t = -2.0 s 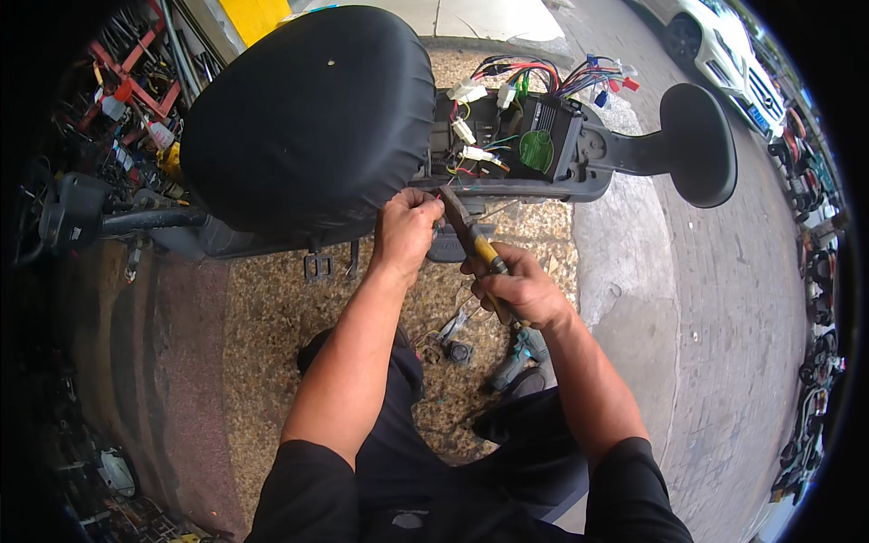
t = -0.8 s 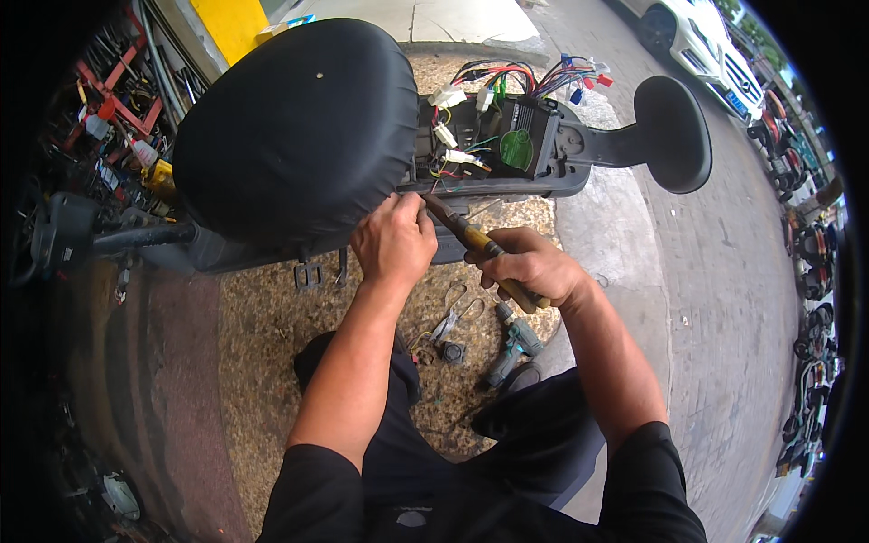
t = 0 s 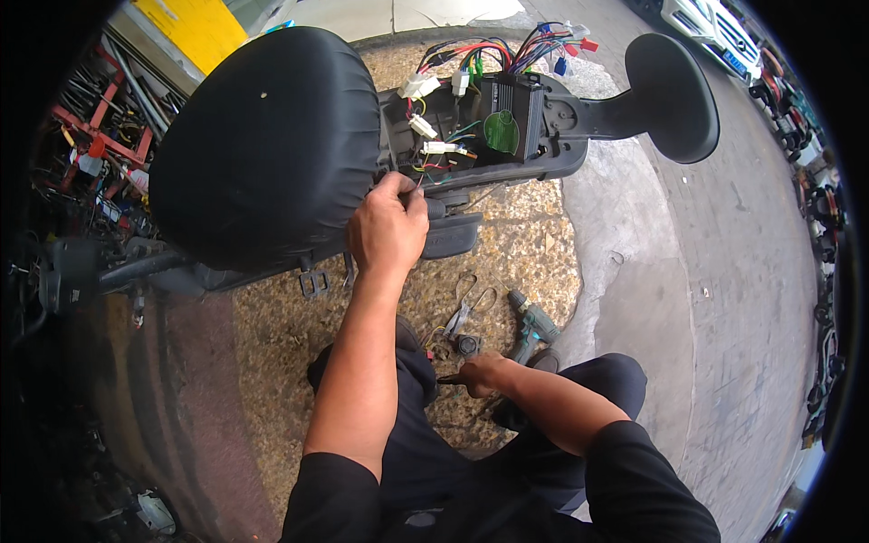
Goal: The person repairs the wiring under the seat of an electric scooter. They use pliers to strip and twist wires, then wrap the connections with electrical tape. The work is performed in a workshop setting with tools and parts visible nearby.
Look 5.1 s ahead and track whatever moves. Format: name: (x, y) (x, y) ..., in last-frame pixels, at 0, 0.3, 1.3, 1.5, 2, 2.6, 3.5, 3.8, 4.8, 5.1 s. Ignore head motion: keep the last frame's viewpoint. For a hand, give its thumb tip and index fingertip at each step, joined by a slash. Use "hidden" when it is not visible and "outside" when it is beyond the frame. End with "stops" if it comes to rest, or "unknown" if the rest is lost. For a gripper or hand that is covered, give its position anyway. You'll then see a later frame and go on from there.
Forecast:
left hand: (414, 192)/(406, 197) (412, 185)/(411, 197) (432, 207)/(430, 206) (422, 208)/(421, 206) (425, 208)/(425, 206) (421, 192)/(417, 194) (428, 203)/(423, 205) (428, 201)/(423, 205) (426, 207)/(423, 209) (429, 212)/(425, 210)
right hand: (479, 388)/(474, 385) (461, 358)/(459, 351) (454, 195)/(454, 191) (451, 197)/(446, 172) (449, 194)/(448, 184) (444, 191)/(450, 183) (443, 197)/(441, 192) (445, 189)/(447, 190) (476, 312)/(475, 308) (478, 327)/(478, 325)

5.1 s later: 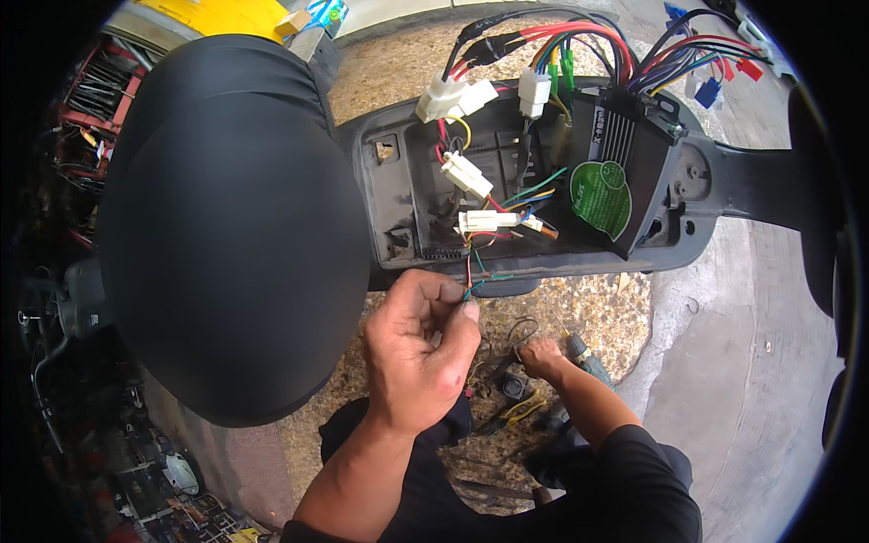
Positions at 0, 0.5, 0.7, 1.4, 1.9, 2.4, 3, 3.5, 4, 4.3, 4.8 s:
metal scissors: (513, 353) (527, 386) (531, 503) (497, 478) (494, 480) (506, 464) (518, 440) (521, 435) (530, 406) (526, 396) (525, 424)
bunch of thin colored wires: (471, 277) (471, 250) (469, 245) (465, 238) (461, 242) (460, 241) (465, 242) (465, 244) (460, 240) (457, 237) (453, 233)
left hand: (469, 304)/(462, 304) (462, 274)/(457, 273) (461, 268)/(456, 268) (460, 273)/(459, 274) (458, 283)/(464, 283) (461, 284)/(466, 287) (466, 284)/(471, 284) (468, 288)/(473, 288) (440, 289)/(448, 289) (420, 268)/(427, 275) (447, 290)/(451, 295)
right hand: (528, 362)/(528, 359) (550, 371)/(551, 362) (588, 427)/(580, 394) (521, 405)/(545, 381) (504, 408)/(543, 375) (523, 389)/(546, 374) (533, 375)/(545, 361) (539, 372)/(544, 356) (532, 370)/(531, 347) (493, 383)/(514, 348) (509, 381)/(530, 353)

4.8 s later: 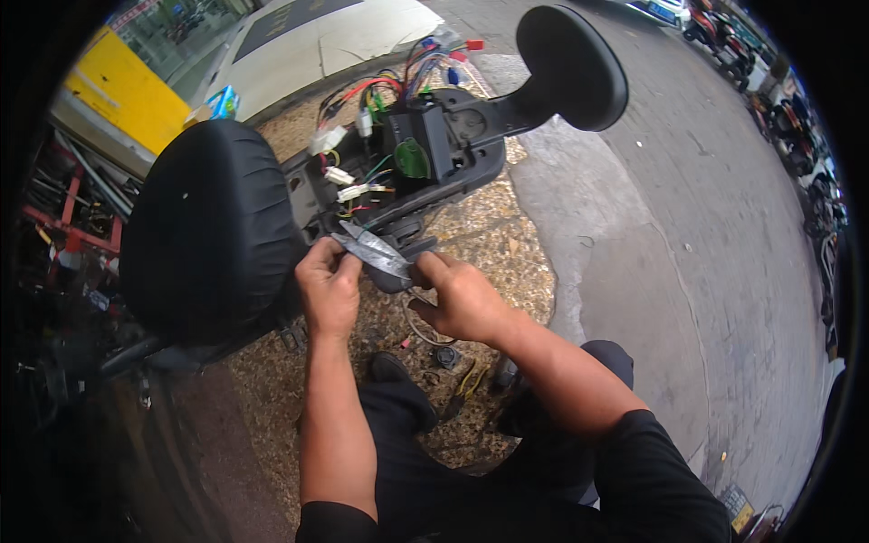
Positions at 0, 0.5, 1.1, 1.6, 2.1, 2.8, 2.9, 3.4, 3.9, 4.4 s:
bunch of thin colored wires: (345, 219) (356, 226) (355, 225) (357, 224) (356, 224) (361, 232) (360, 232) (353, 222) (360, 229) (354, 220)
left hand: (352, 256)/(355, 257) (362, 248)/(363, 252) (366, 248)/(371, 243) (367, 248)/(372, 244) (365, 248)/(369, 245) (365, 254)/(366, 256) (365, 254)/(367, 256) (362, 249)/(370, 244) (362, 253)/(367, 252) (361, 242)/(371, 239)
right hand: (418, 308)/(421, 278) (426, 307)/(426, 288) (419, 310)/(427, 281) (425, 304)/(421, 276) (409, 334)/(424, 279) (427, 319)/(430, 287) (428, 318)/(432, 287) (420, 313)/(428, 283) (427, 315)/(431, 284) (410, 316)/(428, 278)

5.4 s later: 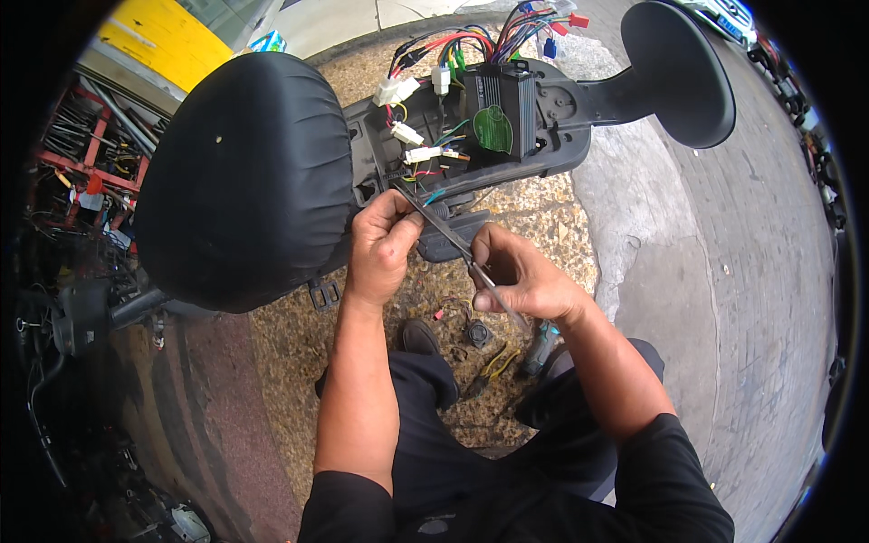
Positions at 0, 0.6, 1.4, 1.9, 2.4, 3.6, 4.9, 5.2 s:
metal scissors: (470, 259) (479, 324) (506, 320) stops
bunch of thin colored wires: (422, 194) (417, 190) (422, 185) (420, 183) (413, 183) (406, 184) stops
left hand: (416, 214)/(417, 219) (410, 217)/(410, 214) (409, 200)/(411, 193) (410, 199)/(412, 188) (409, 198)/(405, 195) (400, 186)/(405, 194) (394, 187)/(402, 194) (395, 181)/(400, 190)
right hand: (475, 304)/(481, 269) (500, 337)/(494, 331) (439, 200)/(437, 197) (433, 197)/(435, 194) (426, 192)/(431, 183) (418, 203)/(424, 197) (410, 196)/(408, 210) (412, 193)/(406, 199)

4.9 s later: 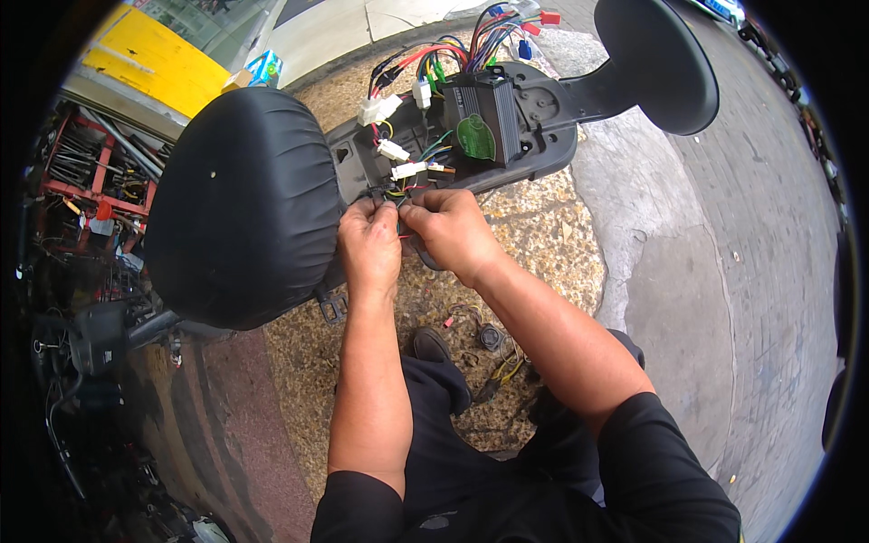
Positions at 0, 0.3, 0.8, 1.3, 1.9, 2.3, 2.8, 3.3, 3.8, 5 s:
bunch of thin colored wires: (398, 201) (399, 201) (401, 197) (405, 201) (406, 202) (406, 201) (408, 201) (410, 201) (406, 202) (421, 211)
left hand: (387, 201)/(396, 208) (388, 196)/(394, 204) (390, 202)/(390, 203) (400, 215)/(396, 206) (396, 209)/(402, 205) (397, 203)/(403, 204) (402, 211)/(406, 207) (405, 210)/(409, 207) (403, 209)/(409, 207) (415, 214)/(419, 204)
right hand: (403, 210)/(403, 223) (405, 206)/(399, 212) (406, 210)/(400, 213) (411, 213)/(405, 210) (409, 218)/(413, 212) (408, 215)/(414, 209) (419, 210)/(429, 206) (422, 213)/(430, 203) (427, 214)/(414, 196) (430, 220)/(424, 201)

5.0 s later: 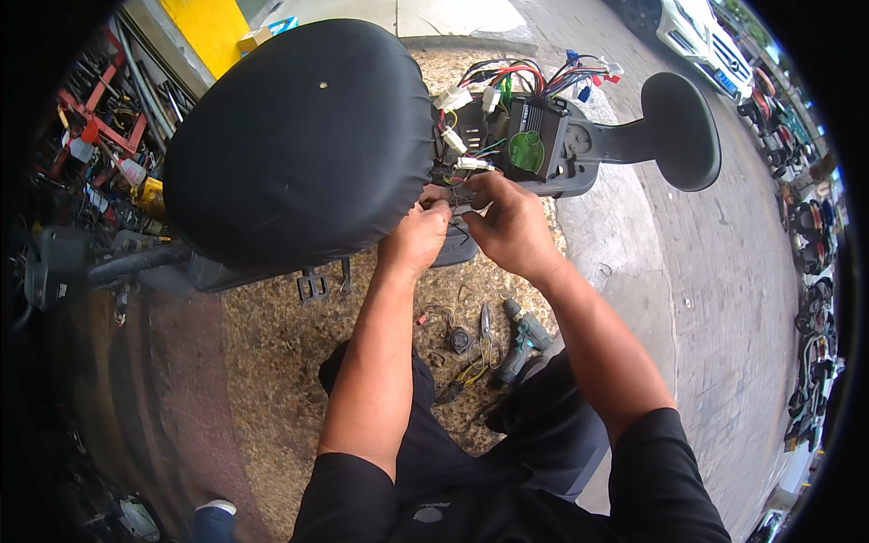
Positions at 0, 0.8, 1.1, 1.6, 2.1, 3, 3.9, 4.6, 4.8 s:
right hand: (468, 210)/(466, 192) (461, 201)/(460, 193) (462, 200)/(462, 191) (470, 205)/(470, 218) (460, 200)/(458, 191) (471, 205)/(469, 189) (456, 193)/(454, 200) (456, 205)/(452, 209) (448, 209)/(450, 213)

